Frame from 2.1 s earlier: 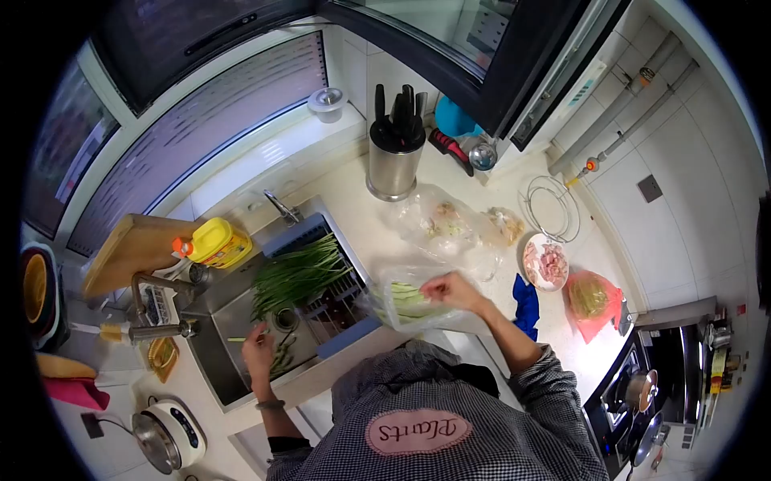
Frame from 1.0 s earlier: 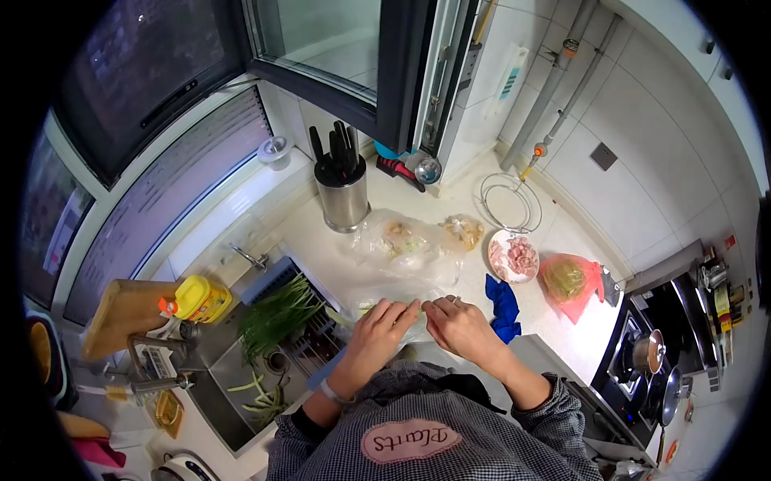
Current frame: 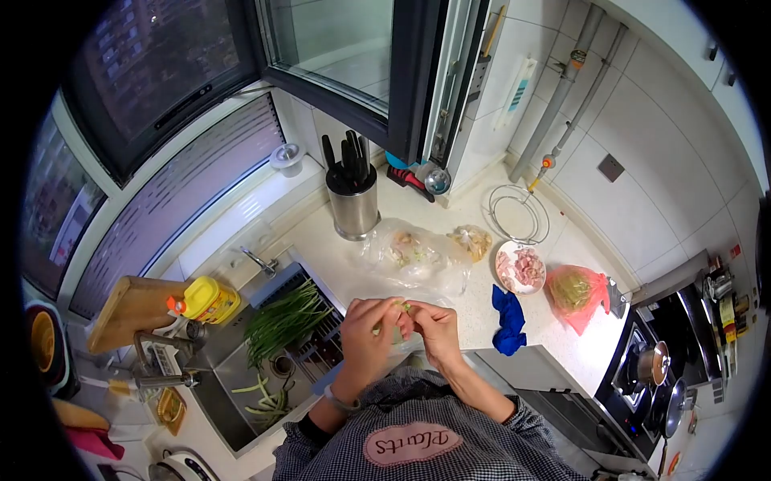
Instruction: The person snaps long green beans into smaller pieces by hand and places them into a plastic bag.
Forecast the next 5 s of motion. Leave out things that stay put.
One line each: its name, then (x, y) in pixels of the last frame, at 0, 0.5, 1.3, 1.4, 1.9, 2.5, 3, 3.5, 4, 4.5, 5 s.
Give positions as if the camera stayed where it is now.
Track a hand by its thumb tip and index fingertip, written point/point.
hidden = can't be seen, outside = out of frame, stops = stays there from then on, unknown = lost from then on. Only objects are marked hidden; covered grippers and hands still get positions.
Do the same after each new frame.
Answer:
long pale green bean: (385, 322) (372, 321) (353, 321) (339, 322) (313, 331) (316, 338) (327, 339) (363, 343) (330, 324) (330, 330) (350, 316)
left hand: (393, 312)/(396, 297) (345, 289)/(358, 282) (309, 292)/(326, 286) (291, 292)/(307, 285) (252, 294)/(266, 285) (257, 291)/(272, 284) (272, 291)/(286, 282) (392, 354)/(391, 339) (392, 352)/(394, 338) (391, 339)/(391, 327) (326, 296)/(342, 288)
right hand: (412, 310)/(399, 304) (435, 323)/(424, 331) (481, 292)/(477, 305) (493, 288)/(490, 300) (475, 294)/(462, 287) (392, 350)/(382, 341) (398, 363)/(396, 357) (412, 352)/(412, 343) (418, 352)/(416, 340) (403, 330)/(400, 332) (407, 333)/(395, 335)

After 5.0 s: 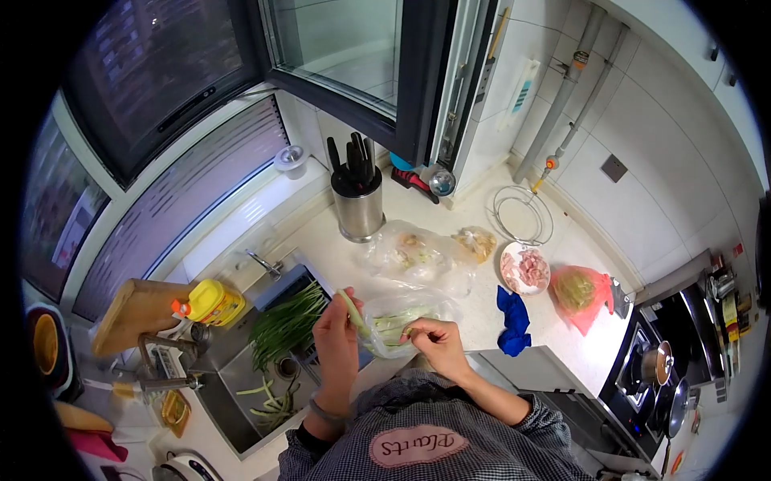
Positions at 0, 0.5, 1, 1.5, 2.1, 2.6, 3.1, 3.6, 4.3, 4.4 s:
long pale green bean: (358, 319) (259, 350) (261, 410) hidden hidden hidden hidden hidden hidden hidden
pale green bean: hidden hidden hidden (389, 325) (392, 331) (402, 341) (394, 345) (374, 341) (352, 324) (358, 322)
left hand: (334, 298)/(349, 290) (240, 337)/(245, 326) (276, 397)/(265, 389) (336, 348)/(331, 336) (397, 337)/(399, 328) (400, 348)/(402, 335) (403, 348)/(405, 336) (365, 322)/(364, 311) (309, 309)/(312, 297) (310, 310)/(313, 298)
right hand: (414, 335)/(402, 337) (417, 256)/(409, 246) (402, 339)/(399, 337) (401, 332)/(396, 323) (416, 333)/(412, 320) (418, 345)/(413, 335) (415, 340)/(405, 337) (409, 339)/(400, 338) (401, 357)/(390, 358) (400, 354)/(390, 357)

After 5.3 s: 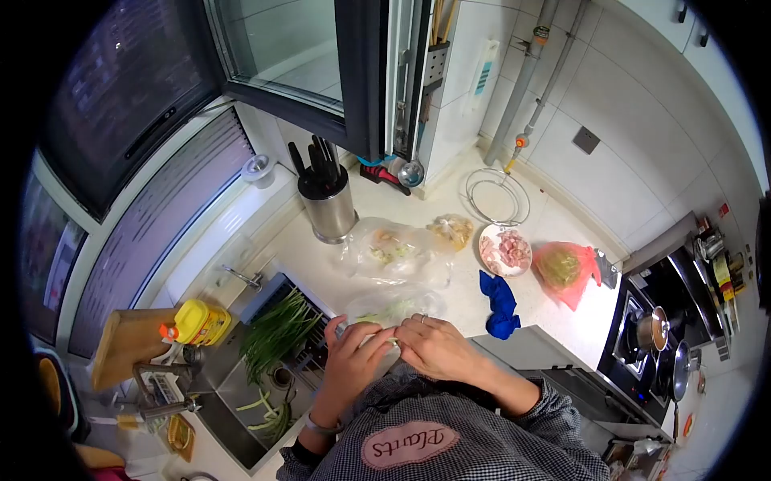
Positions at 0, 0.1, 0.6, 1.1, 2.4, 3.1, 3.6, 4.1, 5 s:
pale green bean: (379, 345) (374, 378) (379, 344) (338, 345) hidden hidden hidden hidden hidden
slender pale green bean: hidden hidden hidden hidden hidden hidden (362, 295) (362, 312) (364, 315)
curved pale green bean: hidden hidden hidden hidden hidden (388, 299) (413, 288) (400, 287) (420, 289)
left hand: (389, 348)/(390, 331) (386, 348)/(388, 332) (386, 345)/(391, 331) (306, 323)/(301, 315) (369, 342)/(360, 331) (386, 315)/(380, 296) (343, 284)/(354, 272) (379, 306)/(377, 286) (374, 322)/(377, 305)
right hand: (404, 350)/(405, 338) (407, 351)/(407, 338) (401, 334)/(397, 343) (399, 332)/(385, 337) (386, 321)/(380, 313) (384, 320)/(376, 307) (411, 286)/(401, 278) (386, 299)/(383, 292) (403, 309)/(400, 289)

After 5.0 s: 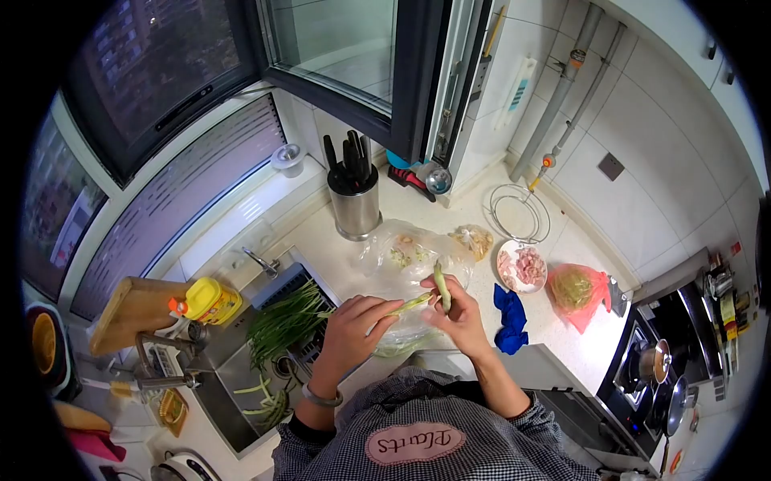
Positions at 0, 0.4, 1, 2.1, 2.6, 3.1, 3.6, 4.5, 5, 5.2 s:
slender pale green bean: (385, 311) (385, 316) (385, 314) (355, 322) (388, 310) (346, 300) (348, 298) (362, 336) (370, 330) (365, 321)
curved pale green bean: (443, 292) (449, 284) (434, 284) (407, 344) (407, 343) (433, 309) (405, 315) (404, 338) (421, 312) (414, 318)
left hand: (394, 320)/(399, 303) (393, 323)/(397, 306) (388, 323)/(392, 304) (394, 318)/(392, 307) (391, 310)/(395, 297) (316, 286)/(325, 273) (315, 296)/(314, 284) (396, 335)/(399, 320) (391, 318)/(390, 310) (370, 303)/(377, 301)
right hand: (424, 310)/(424, 290) (436, 290)/(427, 293) (420, 292)/(411, 276) (411, 318)/(411, 306) (404, 320)/(409, 307) (421, 302)/(420, 295) (400, 321)/(391, 310) (409, 333)/(406, 320) (401, 314)/(395, 317) (394, 319)/(387, 323)

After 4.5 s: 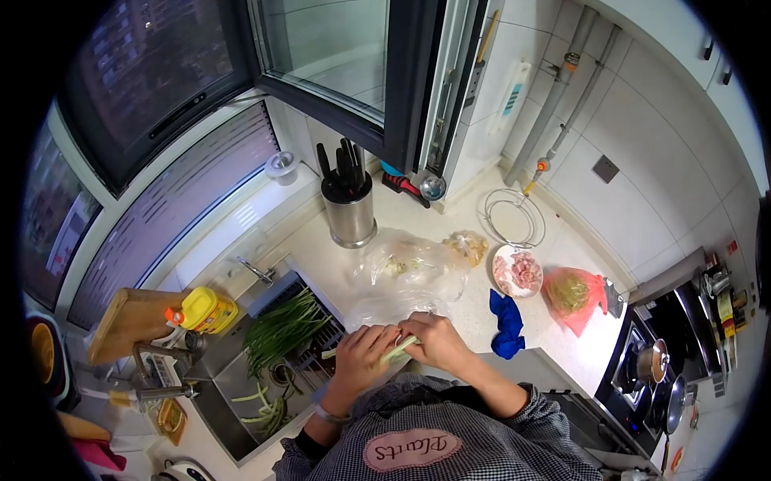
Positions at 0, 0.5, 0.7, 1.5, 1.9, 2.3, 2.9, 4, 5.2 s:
curved pale green bean: (401, 348) (417, 321) (411, 327) (414, 274) (374, 317) (386, 323) (350, 335) (314, 329) (364, 337)
left hand: (392, 345)/(395, 330) (388, 328)/(386, 320) (367, 314)/(373, 311) (251, 360)/(246, 355) (362, 324)/(354, 307) (378, 328)/(379, 311) (385, 327)/(383, 320) (269, 301)/(286, 287) (351, 328)/(347, 306)
right hand: (405, 343)/(402, 329) (397, 324)/(392, 326) (391, 328)/(384, 333) (413, 278)/(413, 259) (368, 327)/(360, 312) (399, 327)/(389, 307) (396, 320)/(390, 313) (429, 339)/(416, 335) (395, 336)/(395, 332)

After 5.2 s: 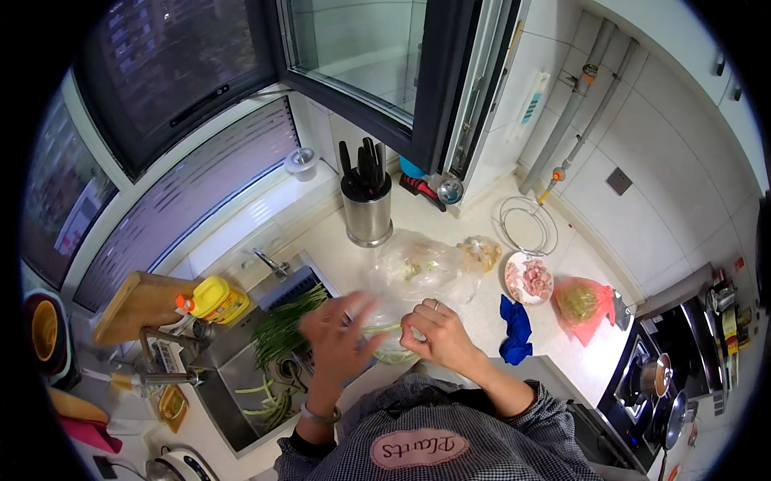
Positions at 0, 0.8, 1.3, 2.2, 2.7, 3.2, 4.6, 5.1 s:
curved pale green bean: (379, 332) (346, 343) (369, 319) (338, 320) (350, 317) hidden hidden hidden
clear plastic bean bag: (404, 326) (404, 326) (404, 326) (404, 326) (404, 326) (404, 326) (408, 337) (399, 349)
left hand: (369, 322)/(367, 300) (394, 327)/(397, 314) (352, 299)/(356, 287) (294, 296)/(301, 286) (320, 291)/(320, 277) (332, 317)/(329, 307) (384, 355)/(384, 353) (380, 376)/(366, 365)
right hand: (410, 332)/(411, 329) (405, 318)/(403, 321) (410, 331)/(402, 334) (388, 322)/(387, 319) (387, 344)/(386, 344) (437, 270)/(431, 271) (406, 347)/(407, 343) (392, 360)/(391, 353)

